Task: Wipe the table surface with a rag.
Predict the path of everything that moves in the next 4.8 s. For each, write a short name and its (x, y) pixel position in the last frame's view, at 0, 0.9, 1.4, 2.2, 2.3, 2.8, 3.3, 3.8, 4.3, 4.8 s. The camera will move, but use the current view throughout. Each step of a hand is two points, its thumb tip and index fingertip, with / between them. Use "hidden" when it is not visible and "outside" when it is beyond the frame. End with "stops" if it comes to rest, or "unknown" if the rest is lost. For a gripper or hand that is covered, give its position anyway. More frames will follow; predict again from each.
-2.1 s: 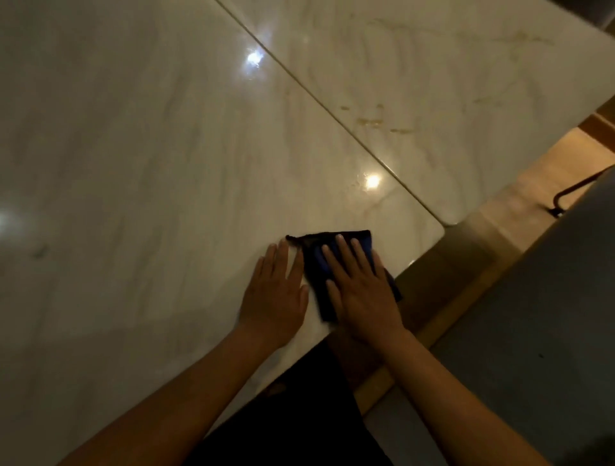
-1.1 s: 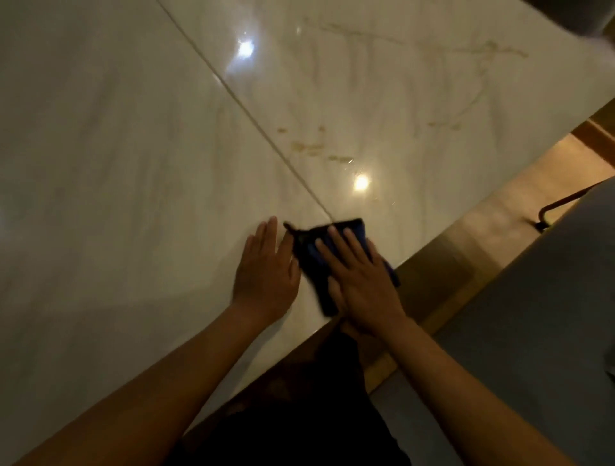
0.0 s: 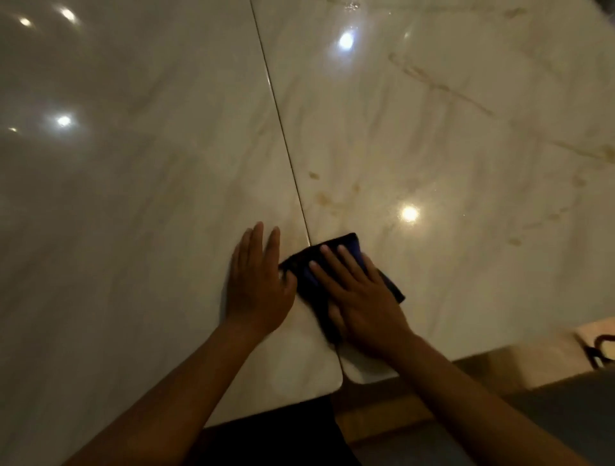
dark blue rag: (343, 282) (302, 109) (405, 157) (439, 265) (436, 306) (481, 313) (522, 262) (603, 167) outside outside
left hand: (286, 268)/(272, 230) (273, 185)/(250, 147) (331, 223)/(322, 191) (379, 288)/(369, 249) (382, 296)/(373, 256) (421, 290)/(411, 253) (473, 255)/(457, 223) (536, 214)/(516, 181) (595, 228)/(579, 192) outside/(603, 210)
right hand: (330, 299)/(317, 259) (291, 119)/(283, 94) (395, 168)/(382, 141) (422, 272)/(427, 235) (418, 320)/(415, 279) (464, 323)/(467, 283) (506, 271)/(503, 235) (588, 172)/(584, 145) outside outside

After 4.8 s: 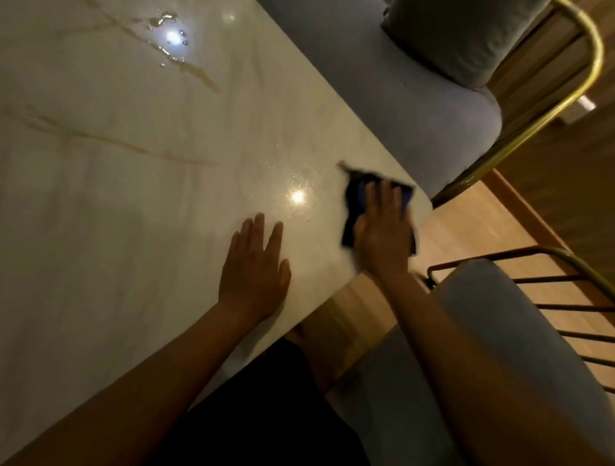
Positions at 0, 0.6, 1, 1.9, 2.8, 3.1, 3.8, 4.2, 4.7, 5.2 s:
dark blue rag: (380, 213) (349, 196) (310, 90) (316, 150) (146, 141) (187, 142) (21, 106) (101, 107) (202, 106) (228, 79)
left hand: (284, 259)/(274, 223) (287, 219)/(273, 188) (293, 190)/(269, 170) (282, 208)/(246, 206) (253, 204)/(221, 221) (212, 192)/(185, 215) (127, 157)/(92, 181) (119, 156)/(81, 183) (216, 141)/(189, 165) (264, 129)/(231, 141)
right hand: (366, 215)/(376, 187) (337, 210)/(328, 176) (308, 103)/(288, 85) (329, 167)/(296, 165) (158, 152)/(123, 159) (204, 146)/(175, 162) (36, 115)/(1, 129) (118, 115)/(85, 129) (217, 112)/(185, 123) (240, 90)/(207, 89)

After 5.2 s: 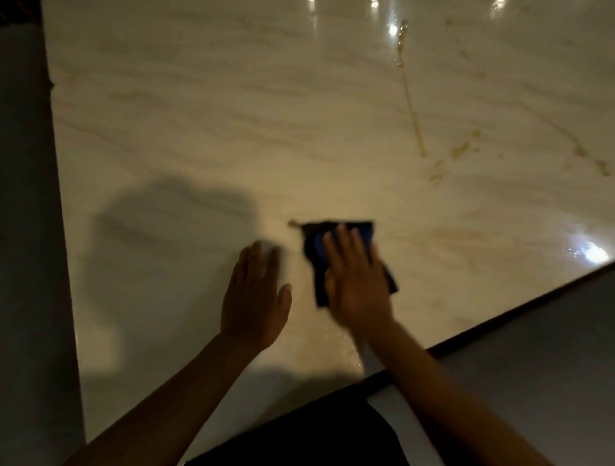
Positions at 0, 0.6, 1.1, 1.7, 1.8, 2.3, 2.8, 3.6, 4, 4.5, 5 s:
dark blue rag: (346, 261) (355, 340) (415, 313) (432, 295) (429, 288) (460, 163) (441, 110) (400, 106) (392, 78) (394, 22) (423, 2)
left hand: (285, 290)/(272, 251) (306, 335)/(303, 293) (341, 328)/(339, 287) (362, 298)/(361, 257) (369, 284)/(365, 244) (402, 201)/(387, 171) (405, 182)/(381, 158) (377, 138)/(353, 117) (368, 102)/(348, 80) (375, 58)/(354, 37) (409, 34)/(391, 14)
right hand: (331, 273)/(335, 237) (338, 352)/(341, 309) (397, 321)/(410, 283) (411, 297)/(418, 264) (406, 294)/(407, 260) (448, 171)/(445, 146) (428, 115)/(422, 96) (393, 117)/(376, 104) (383, 81)/(372, 69) (380, 24)/(375, 6) (408, 1)/outside

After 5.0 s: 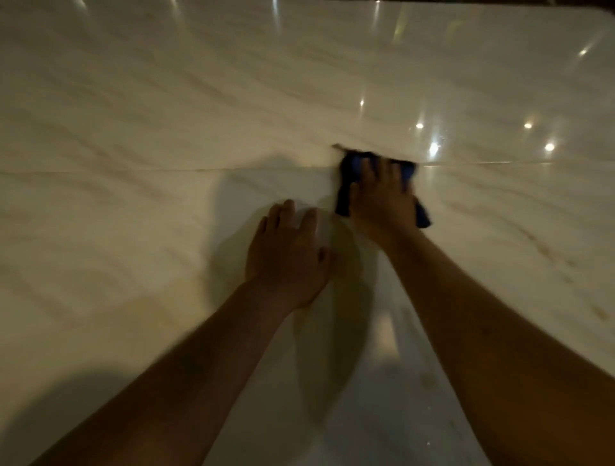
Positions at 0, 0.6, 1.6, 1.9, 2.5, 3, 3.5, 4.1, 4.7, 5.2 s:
dark blue rag: (381, 188) (394, 280) outside outside outside outside outside outside outside (558, 341)
left hand: (327, 244)/(312, 202) (339, 283)/(327, 243) outside outside outside outside outside outside outside outside/(448, 447)
right hand: (356, 183)/(367, 157) (372, 288)/(362, 250) outside outside/(576, 454) outside outside outside outside outside/(604, 458) (535, 349)/(522, 300)

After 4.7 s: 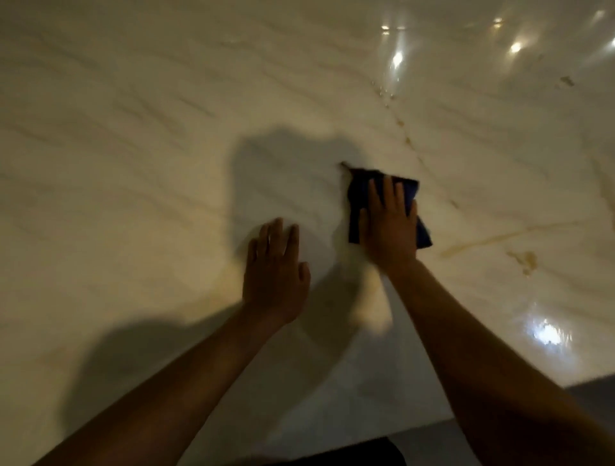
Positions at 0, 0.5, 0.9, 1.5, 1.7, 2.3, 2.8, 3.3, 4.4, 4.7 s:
dark blue rag: (386, 208) (365, 136) (354, 127) (383, 44) (343, 53) (383, 110) (406, 143) (424, 192) (514, 298) (446, 370)
left hand: (301, 264)/(290, 230) (312, 214)/(292, 188) (298, 146)/(281, 124) (314, 69)/(302, 46) (318, 62)/(307, 42) (351, 113)/(341, 100) (366, 161)/(351, 149) (382, 196)/(362, 185) (388, 329)/(386, 284) (390, 349)/(392, 304)
right hand: (365, 210)/(373, 186) (348, 140)/(348, 117) (344, 136)/(332, 119) (367, 38)/(373, 23) (327, 52)/(328, 31) (373, 110)/(364, 96) (396, 149)/(387, 127) (417, 193)/(405, 178) (497, 295)/(506, 269) (420, 372)/(429, 335)

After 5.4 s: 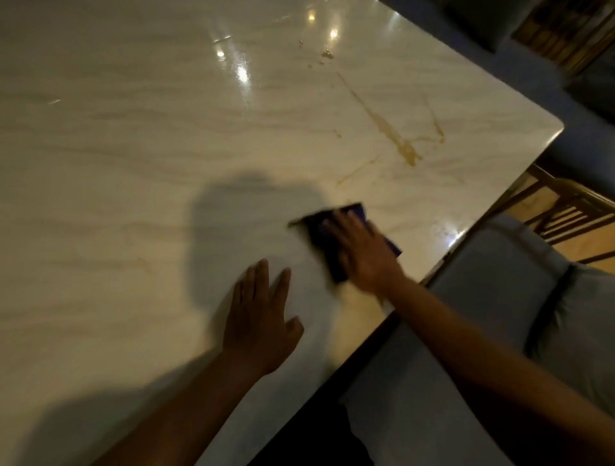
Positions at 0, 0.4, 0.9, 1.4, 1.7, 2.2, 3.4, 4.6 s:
dark blue rag: (348, 239) (339, 226) (382, 179) (417, 165) (428, 125) (372, 109) (296, 44) (354, 3)
left hand: (298, 316)/(283, 267) (303, 248)/(289, 217) (339, 169)/(320, 142) (377, 162)/(358, 147) (378, 166)/(359, 147) (339, 160)/(311, 134) (300, 73)/(267, 54) (317, 33)/(298, 10)
right hand: (339, 250)/(329, 221) (328, 240)/(315, 215) (373, 190)/(362, 167) (406, 177)/(395, 154) (417, 127)/(417, 111) (358, 113)/(357, 95) (287, 49)/(276, 36) (344, 1)/outside

